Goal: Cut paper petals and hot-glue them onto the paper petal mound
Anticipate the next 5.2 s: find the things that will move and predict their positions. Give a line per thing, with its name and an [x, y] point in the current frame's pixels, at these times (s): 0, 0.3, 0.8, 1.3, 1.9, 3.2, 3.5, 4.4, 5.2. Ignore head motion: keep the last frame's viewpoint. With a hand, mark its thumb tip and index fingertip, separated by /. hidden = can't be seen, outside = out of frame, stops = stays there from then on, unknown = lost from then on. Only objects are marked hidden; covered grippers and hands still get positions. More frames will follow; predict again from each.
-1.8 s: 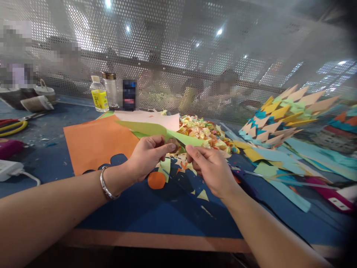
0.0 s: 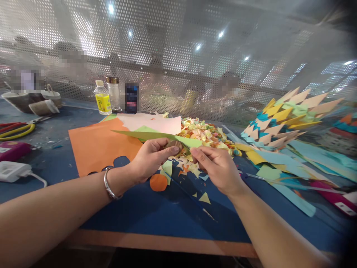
light green paper sheet: [156, 135] [158, 135] [156, 134] [157, 133] [157, 134] [154, 140] [153, 139] [150, 138] [150, 137]
red-handled thread snips: [185, 147] [186, 148] [187, 149] [188, 149] [186, 150] [189, 154] [195, 154] [192, 146] [186, 149]
brown cardboard disc template: [175, 146] [175, 147] [174, 147] [176, 147] [174, 149] [177, 160] [180, 158] [178, 152] [177, 154]
left hand: [183, 148]/[173, 156] [185, 149]/[179, 154] [182, 149]/[182, 152] [183, 149]/[183, 154] [182, 151]/[175, 158] [186, 172]/[182, 175] [186, 163]/[180, 167] [185, 151]/[180, 155] [183, 158]/[176, 160]
right hand: [192, 150]/[196, 165] [192, 149]/[199, 166] [192, 149]/[199, 165] [193, 150]/[199, 166] [191, 152]/[199, 168] [183, 162]/[188, 165] [184, 158]/[188, 162] [197, 147]/[200, 164] [186, 154]/[188, 162]

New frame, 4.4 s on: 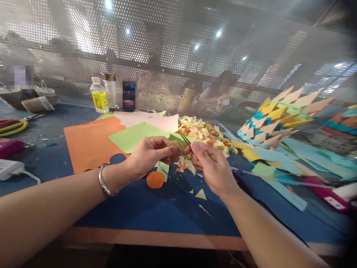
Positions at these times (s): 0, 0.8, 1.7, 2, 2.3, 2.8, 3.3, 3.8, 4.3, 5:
red-handled thread snips: [189, 143] [182, 146] [183, 144] [182, 144] [182, 146] [182, 145] [183, 147] [183, 147] [182, 147] [180, 151]
left hand: [181, 148]/[176, 153] [179, 155]/[172, 157] [182, 156]/[175, 158] [181, 147]/[175, 150] [181, 149]/[178, 152] [182, 149]/[177, 153] [181, 148]/[176, 153] [180, 148]/[173, 154] [179, 151]/[177, 154] [175, 157]/[173, 159]
right hand: [193, 144]/[196, 161] [182, 151]/[185, 159] [183, 148]/[188, 161] [188, 146]/[190, 162] [186, 147]/[191, 164] [187, 148]/[193, 165] [187, 148]/[195, 165] [188, 147]/[196, 165] [187, 149]/[196, 166] [182, 154]/[198, 168]

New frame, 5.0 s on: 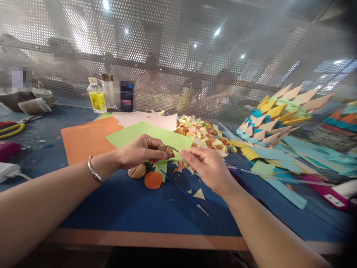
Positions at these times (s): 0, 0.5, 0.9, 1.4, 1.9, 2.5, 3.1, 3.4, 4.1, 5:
light green paper sheet: [147, 134] [148, 137] [148, 137] [148, 137] [148, 140] [149, 132] [144, 127] stops
red-handled thread snips: [177, 151] [176, 153] [179, 151] [181, 148] [183, 150] [188, 152] [176, 164] [174, 164] [175, 167] [187, 174]
brown cardboard disc template: [166, 151] [166, 154] [167, 158] [175, 182] stops
orange paper circle: [153, 179] [153, 179] [153, 179] [153, 179] [153, 179] [153, 179] [153, 179] [153, 178] [154, 177] [156, 168]
left hand: [172, 158]/[170, 160] [170, 161]/[171, 163] [172, 165]/[168, 167] [178, 182]/[177, 178] [160, 177]/[164, 157] [152, 153]/[155, 142] [152, 164]/[149, 162] [154, 174]/[153, 170] [157, 177]/[153, 166] [159, 173]/[161, 164]
right hand: [179, 153]/[196, 168] [177, 156]/[197, 168] [183, 150]/[194, 165] [180, 152]/[196, 164] [181, 152]/[193, 165] [182, 153]/[194, 166] [172, 167]/[187, 176] [173, 168]/[186, 176] [175, 167]/[182, 169] [224, 176]/[226, 176]

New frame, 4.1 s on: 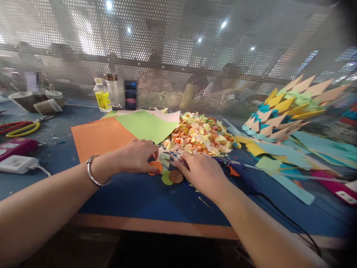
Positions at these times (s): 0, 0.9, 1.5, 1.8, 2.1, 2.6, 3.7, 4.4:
red-handled thread snips: [176, 160] [187, 167] [187, 167] [187, 167] [187, 167] [187, 167] [187, 167] hidden
orange paper circle: [156, 168] [157, 160] [161, 153] [162, 151] [170, 148] [170, 145] [174, 145] [172, 143]
dark blue hot glue gun: [235, 167] [230, 167] [245, 169] [247, 168] [234, 172] [244, 165] hidden [247, 159]
left hand: [159, 170]/[155, 161] [160, 166]/[163, 158] [163, 161]/[161, 158] [163, 159]/[161, 158] [173, 155]/[167, 154] [178, 153]/[170, 152] [182, 153]/[176, 156] [183, 156]/[181, 158]
right hand: [176, 161]/[184, 164] [225, 170]/[227, 170] [247, 175]/[246, 174] [251, 175]/[248, 172] [243, 178]/[240, 176] [252, 173]/[254, 172] [209, 167]/[207, 155] [184, 154]/[183, 155]

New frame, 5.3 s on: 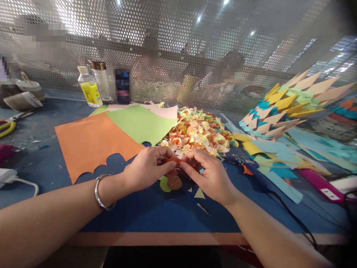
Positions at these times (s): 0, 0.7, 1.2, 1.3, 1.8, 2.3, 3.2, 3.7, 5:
orange paper circle: [175, 162] [178, 165] [183, 163] [182, 164] [176, 165] [173, 161] [181, 161] [177, 161] [178, 165]
left hand: [179, 164]/[177, 165] [176, 170]/[171, 172] [177, 162]/[176, 152] [182, 169]/[181, 156] [176, 170]/[172, 167] [175, 163]/[173, 160] [185, 166]/[183, 160] [182, 166]/[182, 161] [177, 166]/[178, 167]

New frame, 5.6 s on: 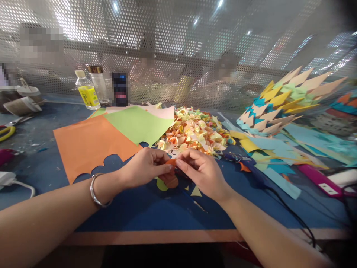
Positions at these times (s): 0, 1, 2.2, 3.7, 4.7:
orange paper circle: [172, 163] [172, 169] [170, 180] [159, 187] [159, 187]
green paper circle: [162, 184] [163, 186] [163, 184] [167, 159] [172, 162]
left hand: [179, 170]/[171, 174] [161, 179]/[163, 172] [163, 186]/[167, 179] [169, 158]/[169, 157] [171, 165]/[176, 167]
right hand: [176, 162]/[178, 165] [175, 168]/[179, 172] [176, 179]/[178, 182] [176, 166]/[174, 164] [176, 164]/[178, 165]

